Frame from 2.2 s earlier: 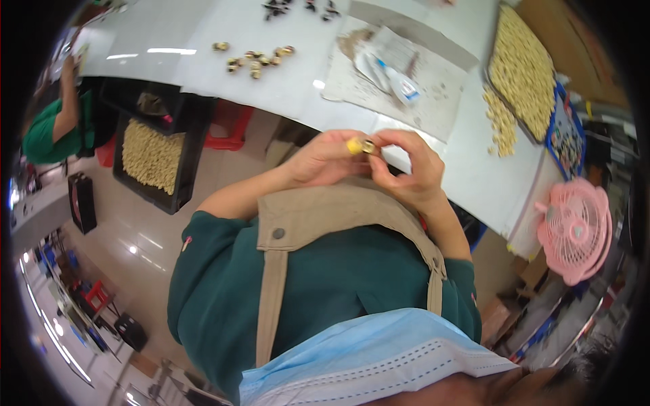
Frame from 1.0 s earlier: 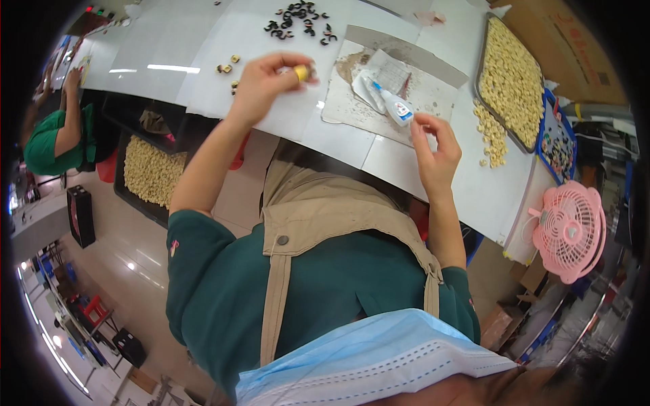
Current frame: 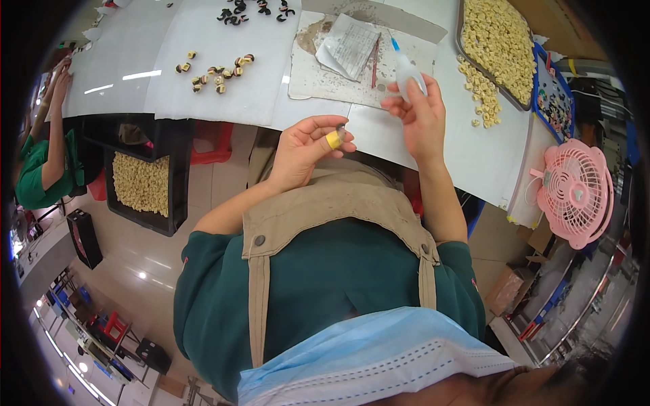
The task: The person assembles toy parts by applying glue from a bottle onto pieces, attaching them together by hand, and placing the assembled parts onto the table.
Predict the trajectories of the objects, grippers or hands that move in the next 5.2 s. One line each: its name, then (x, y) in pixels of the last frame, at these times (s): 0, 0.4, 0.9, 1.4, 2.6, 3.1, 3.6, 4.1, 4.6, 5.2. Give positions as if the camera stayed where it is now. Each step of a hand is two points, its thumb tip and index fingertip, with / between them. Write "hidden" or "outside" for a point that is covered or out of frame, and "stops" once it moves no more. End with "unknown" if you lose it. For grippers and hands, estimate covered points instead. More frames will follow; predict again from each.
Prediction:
glue bottle with blue nozzle: (408, 75) (414, 145) (403, 172) (400, 174) (401, 176) (401, 177) (425, 141) (400, 71) stops
dark curved toy piece: (342, 128) (346, 139) (348, 145) (348, 145) (347, 144) (346, 145) (344, 141) (336, 140) (349, 144) (352, 152)
left hand: (336, 135)/(343, 121) (343, 149)/(348, 129) (344, 154)/(349, 135) (344, 156)/(351, 137) (343, 154)/(349, 135) (344, 155)/(349, 136) (341, 151)/(345, 132) (334, 151)/(338, 131) (346, 154)/(351, 134) (343, 149)/(357, 138)
right hand: (412, 82)/(409, 77) (419, 142)/(415, 139) (388, 168)/(406, 159) (382, 173)/(402, 163) (384, 176)/(405, 166) (382, 174)/(401, 166) (425, 140)/(431, 135) (442, 93)/(446, 89) (427, 128)/(426, 120) (362, 155)/(356, 128)

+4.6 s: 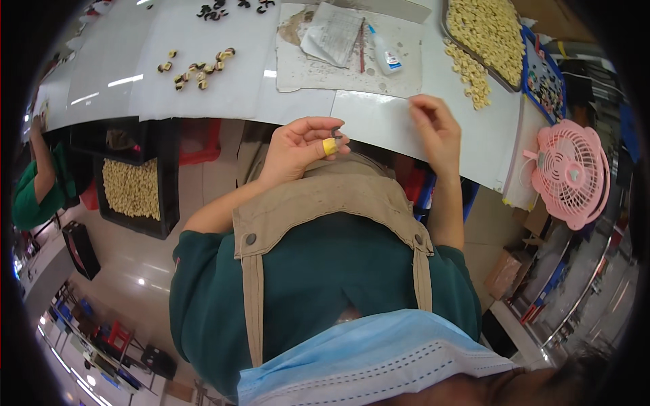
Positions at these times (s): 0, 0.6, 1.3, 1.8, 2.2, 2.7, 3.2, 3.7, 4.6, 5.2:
dark curved toy piece: (336, 132) (340, 140) (337, 156) (338, 145) (337, 137) (331, 134) hidden hidden hidden hidden
cream toy piece: hidden (347, 136) (342, 158) (340, 146) (337, 137) (334, 135) hidden hidden hidden hidden
left hand: (334, 142)/(337, 122) (329, 137)/(344, 125) (337, 161)/(346, 145) (329, 143)/(348, 140) (324, 131)/(348, 134) (317, 125)/(341, 130) (185, 41)/(185, 34) (202, 23)/(205, 14) (197, 31)/(205, 25) (199, 27)/(195, 23)
right hand: (415, 112)/(414, 104) (350, 142)/(342, 114) (338, 165)/(336, 146) (341, 154)/(350, 126) (346, 145)/(353, 120) (342, 140)/(347, 118) (371, 117)/(377, 100) (389, 100)/(390, 92) (401, 88)/(403, 81) (409, 79)/(411, 72)

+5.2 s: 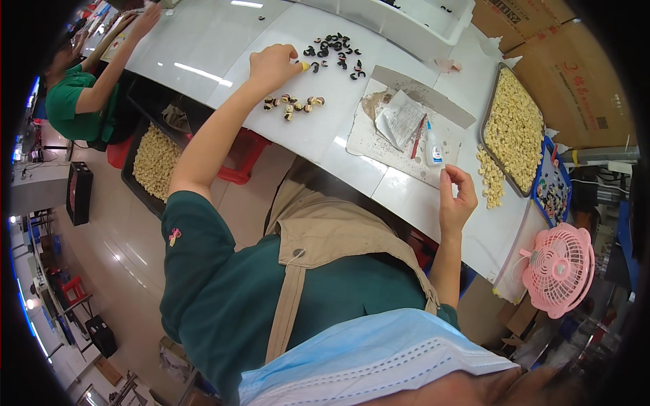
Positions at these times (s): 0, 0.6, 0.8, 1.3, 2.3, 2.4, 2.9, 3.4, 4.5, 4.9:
glue bottle with blue nozzle: (434, 148) (434, 143) (438, 152) (427, 209) (414, 232) (413, 232) (412, 231) (415, 234) (414, 234) (447, 185)
dark curved toy piece: hidden (362, 154) (381, 193) (378, 197) stops
left hand: (298, 64)/(295, 58) (359, 160)/(357, 151) (377, 194)/(380, 185) (375, 205)/(379, 190) stops
right hand: (445, 174)/(449, 168) (429, 153)/(447, 142) (429, 160)/(444, 151) (424, 210)/(423, 207) (399, 231)/(417, 224) (399, 231)/(416, 224) (397, 229)/(414, 223) (399, 231)/(416, 225) (399, 231)/(415, 226) (444, 186)/(451, 184)

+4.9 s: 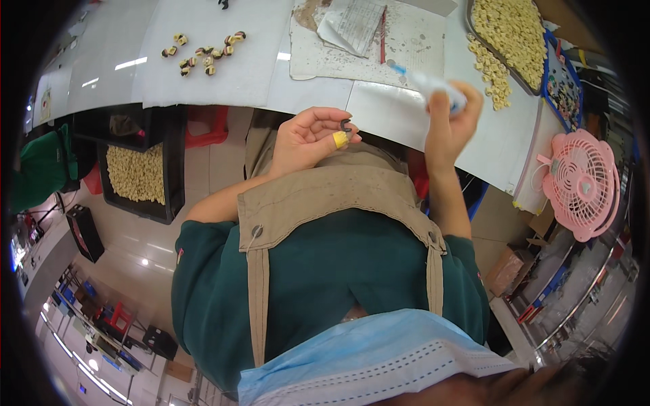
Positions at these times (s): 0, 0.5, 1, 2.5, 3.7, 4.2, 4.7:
glue bottle with blue nozzle: (437, 90) (409, 51) stops
dark curved toy piece: (345, 125) (339, 118) (349, 121) (349, 154) hidden hidden hidden
cream toy piece: hidden hidden (462, 84) (353, 156) hidden hidden hidden
left hand: (342, 137)/(346, 116) (338, 129)/(340, 108) (347, 132)/(350, 111) (348, 161)/(357, 143) (269, 70)/(265, 57) (215, 8)/(218, 4) (234, 2)/outside
right hand: (432, 90)/(441, 86) (484, 81)/(486, 79) (459, 91)/(461, 82) (351, 160)/(347, 146) (357, 139)/(378, 96) (373, 127)/(378, 110) (377, 120)/(376, 112)

